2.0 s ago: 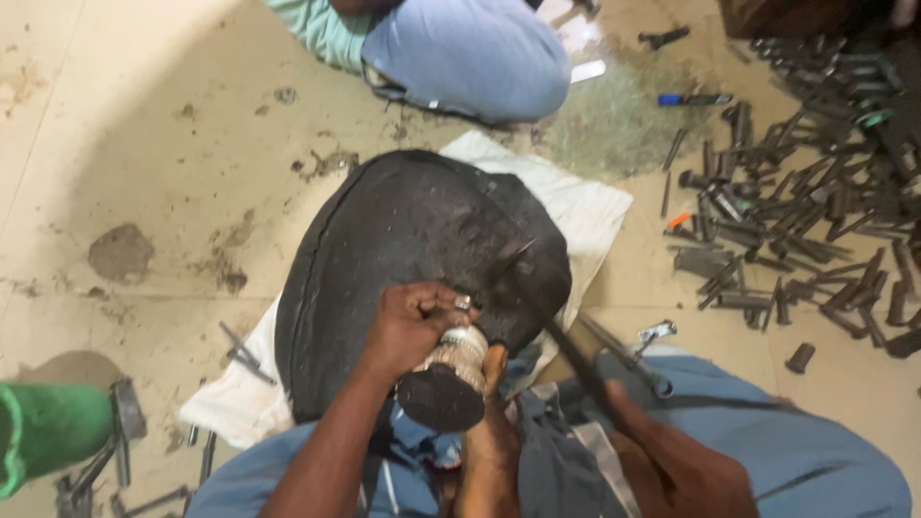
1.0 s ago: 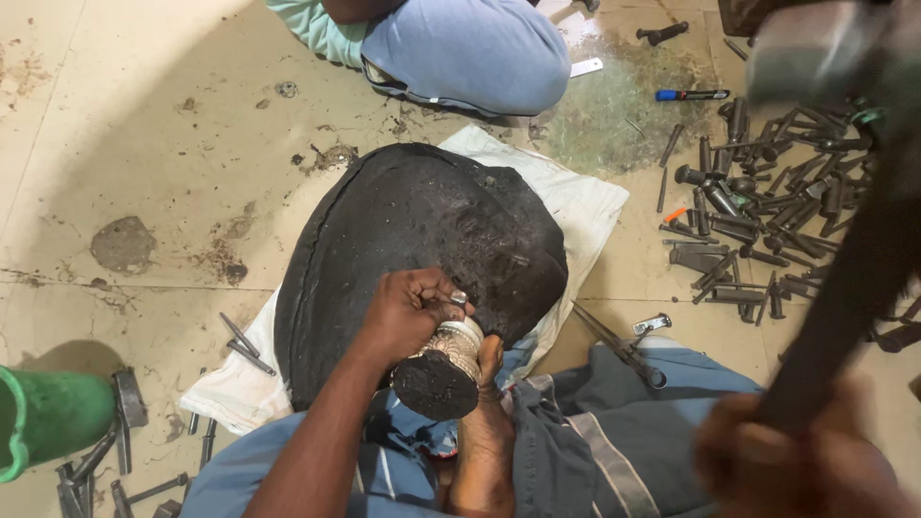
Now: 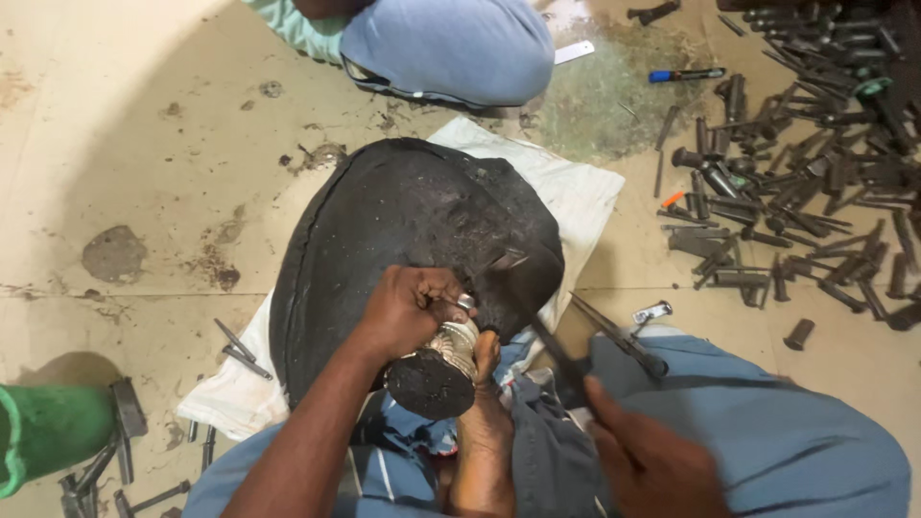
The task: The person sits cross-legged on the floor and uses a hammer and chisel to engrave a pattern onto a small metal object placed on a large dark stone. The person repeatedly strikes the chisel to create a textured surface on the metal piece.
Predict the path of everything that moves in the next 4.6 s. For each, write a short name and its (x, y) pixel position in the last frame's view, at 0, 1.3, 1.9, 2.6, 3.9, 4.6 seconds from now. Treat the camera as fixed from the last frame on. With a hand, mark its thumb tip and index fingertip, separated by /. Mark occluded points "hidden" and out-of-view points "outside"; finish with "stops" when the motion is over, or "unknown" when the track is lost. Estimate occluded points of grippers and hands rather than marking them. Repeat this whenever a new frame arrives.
long-handled hammer: (550, 345) (580, 367) (586, 394) (564, 336) (594, 358) (564, 380)
small steel chisel: (465, 304) (478, 318) (483, 324) (441, 287) (460, 307) (464, 313)
left hand: (457, 306)/(456, 302) (454, 319)/(461, 307) (459, 335)/(466, 313) (444, 297)/(438, 294) (442, 317)/(443, 304) (447, 320)/(447, 307)
right hand: (602, 434)/(609, 388) (603, 464)/(619, 426) (588, 472)/(609, 437) (602, 413)/(601, 355) (605, 444)/(626, 410) (574, 455)/(591, 425)

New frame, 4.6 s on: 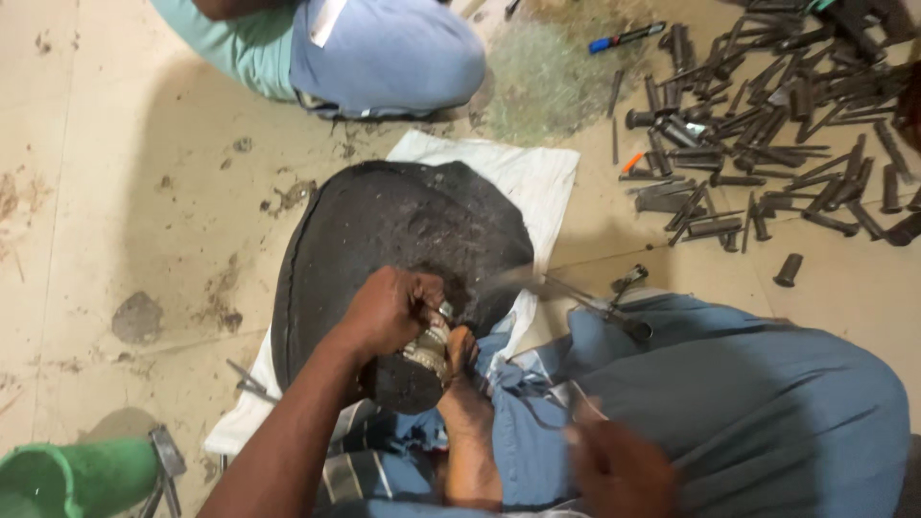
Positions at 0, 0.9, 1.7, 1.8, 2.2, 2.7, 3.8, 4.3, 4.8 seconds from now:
long-handled hammer: (553, 360) (553, 348) (547, 349) (555, 341) (515, 300) (486, 311) (516, 315) (532, 313) (583, 297)
small steel chisel: (443, 312) (386, 311) (322, 325) (365, 313) (401, 296) (409, 298) (425, 293) (430, 294) (440, 297)
left hand: (429, 322)/(426, 310) (393, 311)/(379, 301) (344, 326)/(342, 319) (374, 324)/(375, 314) (405, 305)/(408, 301) (412, 309)/(408, 308) (424, 302)/(412, 297) (428, 305)/(419, 296) (434, 307)/(424, 299)
right hand: (574, 430)/(585, 399) (563, 421)/(573, 379) (573, 418)/(579, 370) (581, 408)/(581, 356) (568, 374)/(554, 308) (538, 350)/(509, 303) (574, 383)/(565, 334) (584, 386)/(588, 340) (597, 388)/(604, 352)

